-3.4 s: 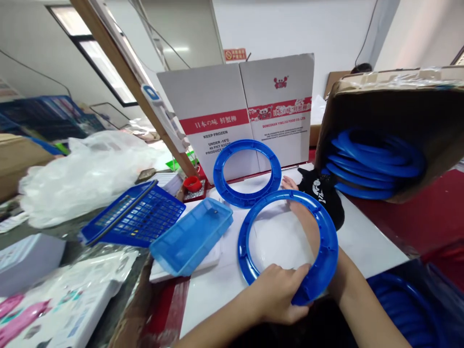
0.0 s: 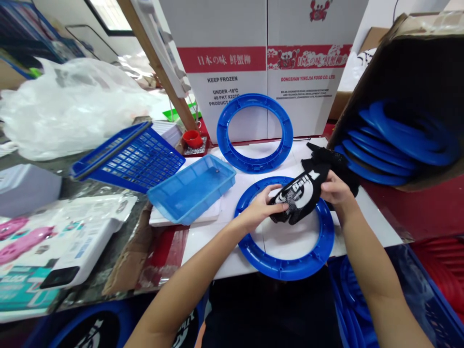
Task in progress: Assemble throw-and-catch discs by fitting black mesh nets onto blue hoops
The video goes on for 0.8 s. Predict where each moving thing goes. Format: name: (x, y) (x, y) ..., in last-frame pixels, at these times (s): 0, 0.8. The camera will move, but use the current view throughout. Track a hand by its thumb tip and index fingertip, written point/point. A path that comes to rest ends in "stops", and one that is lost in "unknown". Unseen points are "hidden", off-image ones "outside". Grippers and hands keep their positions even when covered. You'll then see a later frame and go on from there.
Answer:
black mesh net with Throw Ball logo: (299, 195) (282, 232)
left hand: (290, 206)/(282, 185) (277, 211)/(280, 189)
right hand: (320, 186)/(311, 182) (294, 210)/(291, 205)

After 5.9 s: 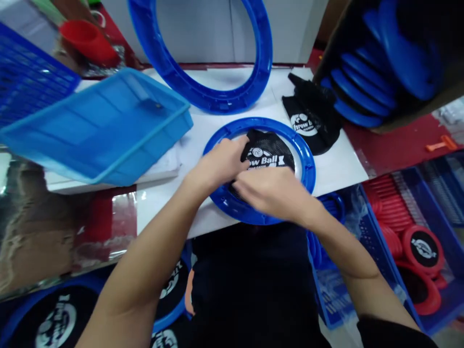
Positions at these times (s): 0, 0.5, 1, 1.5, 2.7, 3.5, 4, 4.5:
blue plastic hoop: (259, 170) (261, 175) (265, 180) (264, 182) stops
black mesh net with Throw Ball logo: (261, 160) (258, 168) (264, 174) (264, 178) (262, 180) (258, 178) stops
left hand: (248, 161)/(247, 143) (234, 143)/(244, 144) (272, 189)/(269, 154) (270, 188)/(273, 160) (248, 148)/(249, 147) (248, 133)/(247, 136) (247, 133)/(252, 135) (246, 134)/(252, 135)

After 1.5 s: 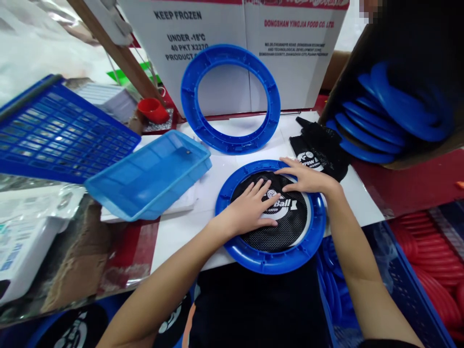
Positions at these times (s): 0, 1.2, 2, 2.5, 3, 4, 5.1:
left hand: (276, 224)/(280, 195) (256, 184)/(258, 183) (257, 171)/(256, 173) (256, 171)/(261, 171) (255, 172)/(261, 171) (256, 172)/(262, 171) (261, 243)/(273, 227)
right hand: (282, 191)/(272, 174) (276, 186)/(277, 185) (274, 172)/(275, 177) (271, 167)/(277, 173) (272, 167)/(279, 173) (273, 167)/(276, 171) (278, 168)/(272, 170)

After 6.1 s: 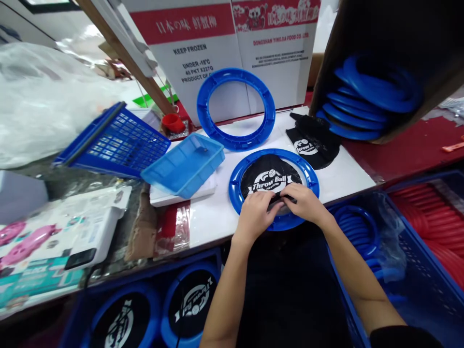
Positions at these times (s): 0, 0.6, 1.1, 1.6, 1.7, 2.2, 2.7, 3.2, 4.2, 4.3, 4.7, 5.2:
blue plastic hoop: (274, 189) (273, 183) (270, 182) (270, 182) (271, 182) (270, 183) (271, 187) (282, 207) (273, 211) stops
black mesh net with Throw Ball logo: (270, 183) (270, 175) (268, 180) (268, 180) (268, 179) (268, 180) (269, 183) (277, 200) (268, 198) stops
left hand: (277, 199)/(274, 197) (273, 195)/(277, 195) (270, 205)/(276, 206) (271, 208)/(279, 212) (271, 208)/(279, 213) (270, 208)/(277, 213) (257, 190)/(253, 184) (261, 180)/(265, 174) (255, 173)/(256, 175) (257, 173)/(258, 175) (258, 170)/(258, 167) (255, 168)/(257, 169)
right hand: (283, 195)/(280, 199) (279, 198)/(276, 198) (284, 207)/(280, 211) (287, 208)/(279, 213) (287, 207)/(279, 213) (286, 207)/(280, 213) (285, 215)/(281, 220) (273, 172)/(270, 172) (269, 178)/(267, 176) (265, 176)/(263, 175) (262, 168)/(262, 171) (261, 166)/(262, 170)

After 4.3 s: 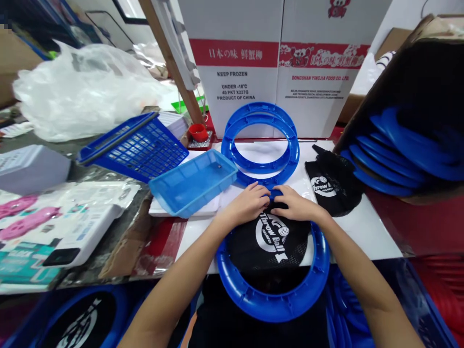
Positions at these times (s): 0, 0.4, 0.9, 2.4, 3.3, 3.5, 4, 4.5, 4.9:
blue plastic hoop: (273, 254) (273, 257) (274, 259) (270, 259) (288, 243) (278, 260) (280, 278) (278, 272) (277, 268)
black mesh net with Throw Ball logo: (269, 237) (268, 239) (270, 239) (268, 241) (287, 238) (279, 259) (281, 274) (281, 263) (281, 259)
left hand: (265, 204)/(266, 206) (267, 203)/(268, 200) (265, 199)/(267, 201) (264, 202)/(272, 203) (254, 257)/(261, 243) (273, 230)/(275, 225) (283, 226)/(283, 222) (280, 211)/(279, 214) (277, 209)/(277, 211)
right hand: (273, 210)/(271, 207) (272, 201)/(272, 204) (271, 199)/(272, 203) (275, 202)/(277, 203) (295, 221)/(301, 223) (284, 226)/(287, 227) (291, 222)/(288, 221) (290, 208)/(289, 208) (287, 206)/(288, 205)

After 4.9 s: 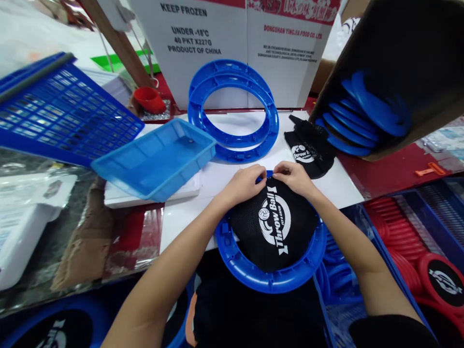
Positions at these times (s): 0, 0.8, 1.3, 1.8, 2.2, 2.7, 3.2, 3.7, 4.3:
blue plastic hoop: (270, 231) (270, 231) (278, 214) (282, 215) (282, 215) (280, 215) stops
black mesh net with Throw Ball logo: (273, 222) (272, 222) (280, 208) (285, 210) (283, 208) stops
left hand: (264, 180)/(264, 181) (263, 180)/(269, 178) (262, 183)/(261, 179) (258, 184)/(255, 183) (251, 180)/(249, 182) (247, 181)/(250, 180) (248, 183)/(249, 182) (243, 180)/(247, 183) (247, 184)/(248, 187)
right hand: (273, 175)/(274, 174) (273, 174)/(274, 174) (289, 169)/(280, 169) (279, 179)/(278, 176) (282, 169)/(282, 169) (280, 168)/(280, 169) stops

